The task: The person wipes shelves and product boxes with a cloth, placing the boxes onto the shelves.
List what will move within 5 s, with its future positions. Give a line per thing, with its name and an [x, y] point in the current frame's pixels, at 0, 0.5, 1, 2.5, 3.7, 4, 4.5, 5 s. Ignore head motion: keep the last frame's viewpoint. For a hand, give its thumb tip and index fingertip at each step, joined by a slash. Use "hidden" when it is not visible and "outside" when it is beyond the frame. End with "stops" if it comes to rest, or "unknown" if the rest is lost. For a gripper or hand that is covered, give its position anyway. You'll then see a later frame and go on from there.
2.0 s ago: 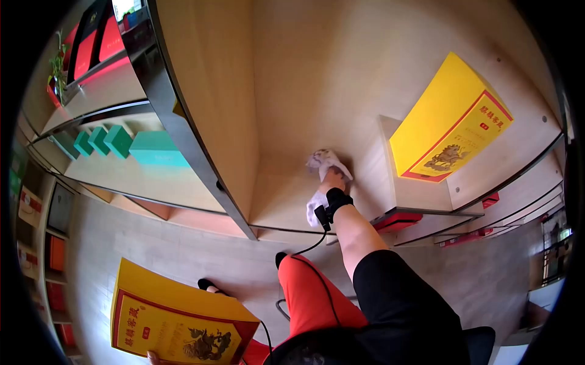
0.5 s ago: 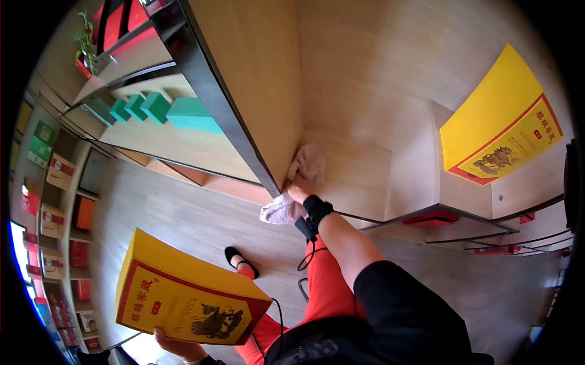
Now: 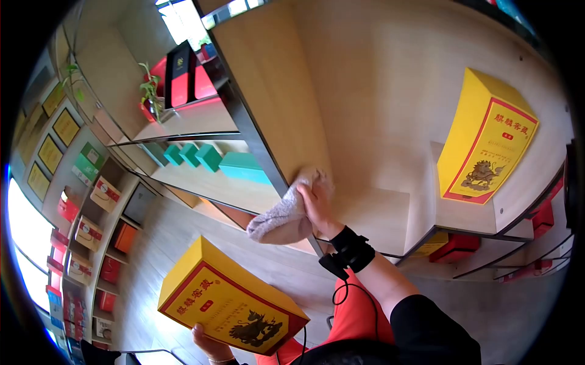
white cloth: [287, 214] [245, 108] [309, 232] [335, 321] [390, 286] [408, 247] [404, 205] [373, 186]
tall yellow box with lion print: [229, 301] [209, 321] [205, 329] [247, 299] [312, 269] [343, 239] [354, 201] [337, 192]
left hand: [196, 325]/[201, 305] [178, 346]/[185, 332] [180, 356]/[173, 333] [233, 328]/[197, 284] [314, 296]/[290, 249] [343, 262]/[322, 212] [307, 267]/[300, 249] [278, 283]/[276, 274]
right hand: [299, 186]/[298, 188] [217, 122]/[244, 77] [305, 212]/[312, 197] [312, 317]/[278, 258] [356, 287]/[337, 226] [379, 249]/[361, 197] [374, 197]/[369, 170] [348, 183]/[355, 169]

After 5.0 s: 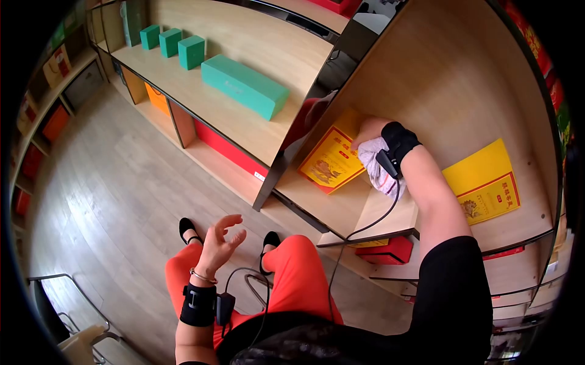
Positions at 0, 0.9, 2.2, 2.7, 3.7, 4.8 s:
white cloth: [377, 166] [376, 162] [279, 270] [246, 235] [324, 280] [426, 250]
left hand: [246, 232]/[241, 218] [244, 238]/[239, 224] [262, 257]/[260, 251] [230, 223]/[225, 220] [308, 271]/[301, 268] [414, 264]/[414, 250]
right hand: [356, 151]/[364, 142] [356, 148]/[364, 143] [293, 248]/[277, 245] [254, 211]/[244, 228] [331, 260]/[316, 274] [431, 259]/[433, 252]

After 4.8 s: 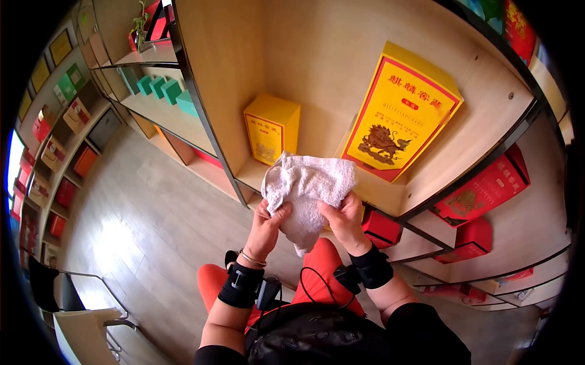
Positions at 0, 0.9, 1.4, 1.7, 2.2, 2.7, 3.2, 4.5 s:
white cloth: [307, 190] [227, 252] [262, 245] [272, 236] [282, 246] [344, 223] [363, 194] [365, 183]
tall yellow box with lion print: [400, 114] [400, 114] [400, 114] [400, 114] [400, 114] [400, 114] [397, 114] [230, 178]
left hand: [289, 205]/[291, 191] [196, 226]/[214, 221] [236, 218]/[250, 220] [257, 242]/[249, 200] [255, 227]/[252, 213] [334, 196]/[331, 178] [376, 130]/[361, 83] [198, 201]/[217, 182]
right hand: [319, 201]/[321, 192] [242, 223]/[235, 217] [276, 209]/[288, 205] [288, 219]/[309, 194] [294, 239]/[306, 221] [346, 228]/[351, 211] [369, 206]/[371, 183] [374, 190]/[373, 184]

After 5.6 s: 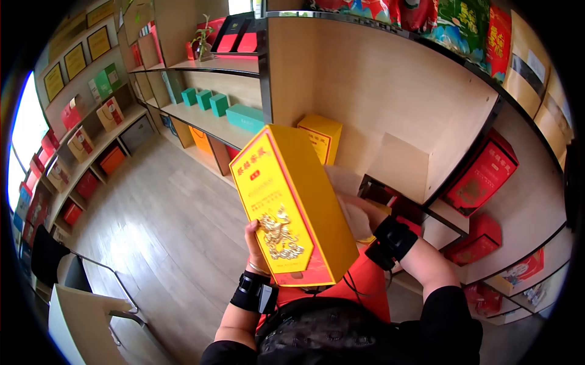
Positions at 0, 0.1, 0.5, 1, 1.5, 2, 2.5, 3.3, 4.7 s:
white cloth: [351, 199] [352, 211] [349, 156] [339, 209] [304, 244] [268, 258] [269, 231] [397, 153] [380, 178]
tall yellow box with lion print: [291, 206] [294, 204] [311, 212] [270, 204] [249, 203] [249, 219] [272, 257] [277, 243] [265, 240]
left hand: [254, 221]/[278, 207] [253, 215]/[277, 202] [264, 222]/[288, 207] [244, 213]/[258, 200] [235, 215]/[233, 206] [243, 242]/[234, 228] [261, 253]/[243, 231] [262, 254]/[247, 230] [250, 253]/[234, 235]
right hand: [334, 193]/[320, 196] [333, 211]/[318, 215] [338, 159]/[315, 165] [344, 203]/[331, 209] [304, 232]/[297, 229] [285, 264]/[267, 264] [280, 245]/[264, 239] [395, 178]/[396, 154] [390, 184]/[387, 170]

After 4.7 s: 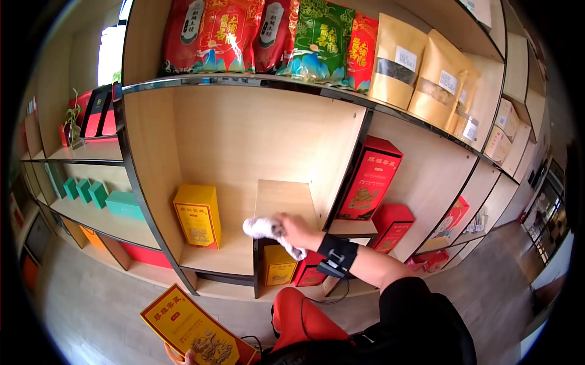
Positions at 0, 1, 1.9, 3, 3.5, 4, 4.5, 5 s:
white cloth: [269, 232] [367, 150] [344, 145] [277, 231] [333, 248] [368, 253] [361, 247] [358, 246]
tall yellow box with lion print: [195, 333] hidden [203, 336] [201, 333] [202, 333] [198, 322] [229, 197] [281, 171]
right hand: [281, 233]/[273, 222] [365, 171]/[364, 152] [353, 158]/[336, 144] [285, 245]/[272, 243] [346, 257]/[341, 255] [376, 244]/[370, 241] [360, 249]/[362, 228] [364, 244]/[359, 222]

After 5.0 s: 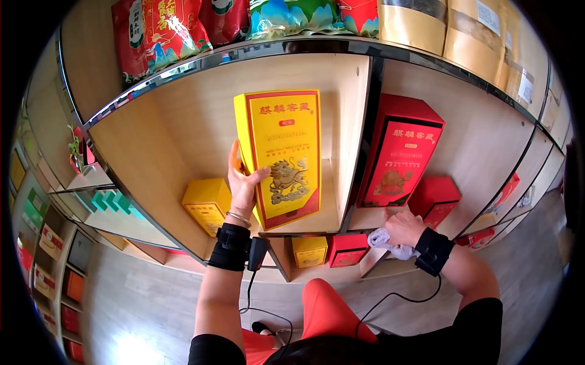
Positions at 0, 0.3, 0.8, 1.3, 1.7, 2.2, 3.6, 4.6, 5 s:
tall yellow box with lion print: [282, 157] [290, 151] [286, 148] [285, 146] [288, 145] [290, 144] [293, 154] stops
small yellow box: [309, 251] [309, 251] [309, 251] [309, 251] [309, 251] [309, 251] [309, 251] [308, 264] [308, 285]
left hand: [267, 169]/[240, 142] [278, 170]/[251, 134] [275, 172]/[260, 141] [279, 170]/[264, 146] [282, 168]/[265, 150] [283, 168]/[267, 155] [311, 275]/[309, 266] [311, 271]/[308, 250] [307, 295]/[299, 271]
right hand: [394, 239]/[390, 211] [391, 243]/[396, 227] [392, 242]/[396, 230] [392, 242]/[395, 227] [392, 242]/[396, 231] [391, 244]/[397, 232] [391, 241]/[384, 212] stops

